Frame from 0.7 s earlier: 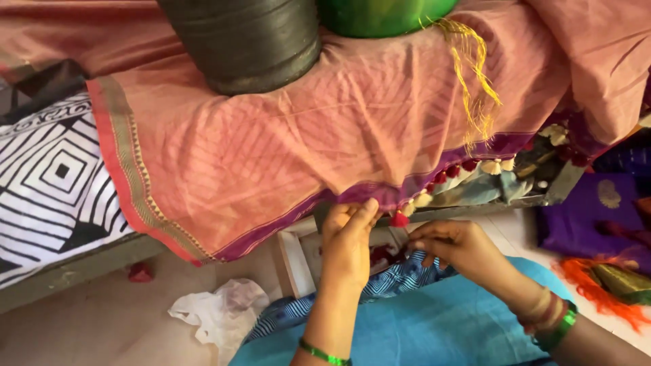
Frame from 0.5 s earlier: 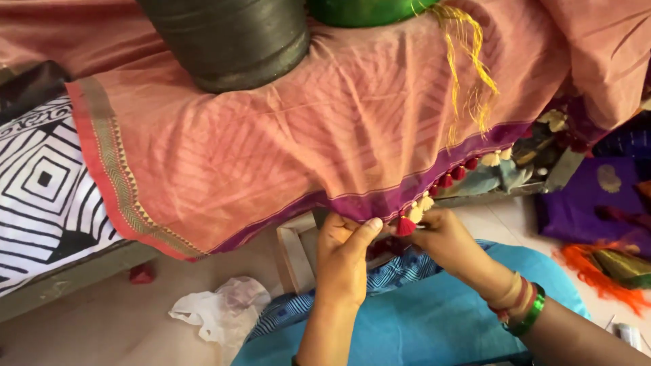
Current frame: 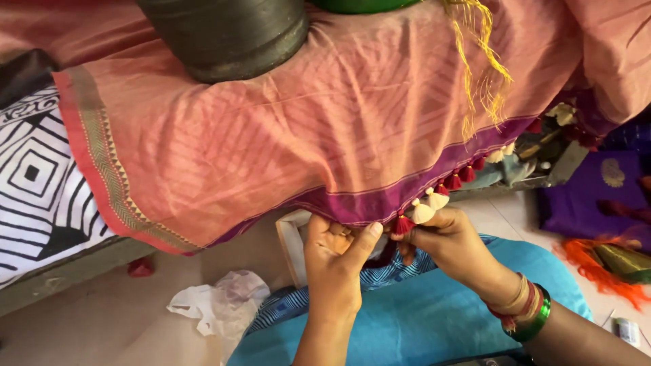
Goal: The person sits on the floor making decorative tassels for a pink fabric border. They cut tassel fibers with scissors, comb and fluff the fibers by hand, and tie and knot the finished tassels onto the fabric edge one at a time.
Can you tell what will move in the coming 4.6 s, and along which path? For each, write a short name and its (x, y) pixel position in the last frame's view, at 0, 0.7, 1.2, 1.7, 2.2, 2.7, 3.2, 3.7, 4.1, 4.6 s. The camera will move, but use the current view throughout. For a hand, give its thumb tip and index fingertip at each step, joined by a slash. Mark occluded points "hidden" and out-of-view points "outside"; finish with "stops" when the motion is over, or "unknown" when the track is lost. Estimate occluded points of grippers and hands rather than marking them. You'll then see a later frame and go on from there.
maroon thread bundle with needle: (387, 252) (385, 250) (380, 254) (387, 227) (386, 229) (386, 229) (521, 126) (565, 229) (423, 305) (384, 257)
pink fabric with purple border: (310, 127) (311, 126) (313, 122) (304, 121) (310, 122) (313, 122) (321, 133) (318, 136) (329, 148) (308, 137)
left hand: (377, 226)/(352, 194) (382, 228)/(357, 190) (378, 212)/(388, 240) (381, 216)/(383, 238) (378, 202)/(392, 223) (370, 198)/(383, 201) (366, 205)/(376, 211) (381, 219)/(389, 216) (401, 249)/(402, 237) (377, 233)/(391, 237)
right hand: (403, 232)/(396, 233) (404, 227)/(395, 226) (387, 233)/(386, 223) (410, 201)/(405, 182) (409, 216)/(411, 215) (419, 184)/(428, 184) unknown

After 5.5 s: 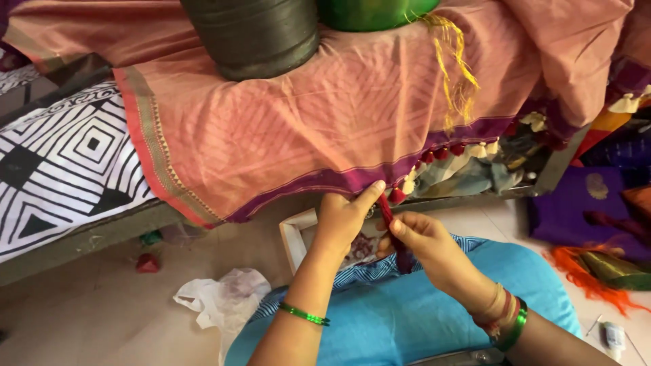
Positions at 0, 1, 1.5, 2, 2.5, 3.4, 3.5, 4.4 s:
maroon thread bundle with needle: (395, 232) (384, 229) (378, 248) (395, 240) (388, 232) (394, 231) (393, 237) (397, 252)
gold thread strand: hidden hidden hidden hidden hidden (432, 133) (420, 163) hidden
left hand: (380, 183)/(380, 177) (377, 201)/(388, 198) (371, 206)/(378, 202) (381, 195)/(383, 196) (383, 200)/(382, 198) (378, 197)/(383, 199) (376, 195)/(385, 198) (378, 201)/(386, 198)
right hand: (395, 224)/(382, 231) (386, 239)/(378, 257) (377, 183)/(375, 189) (387, 202)/(380, 195) (387, 203)/(376, 203) (444, 178)/(435, 175) (414, 225)/(404, 214) (387, 237)/(369, 204)

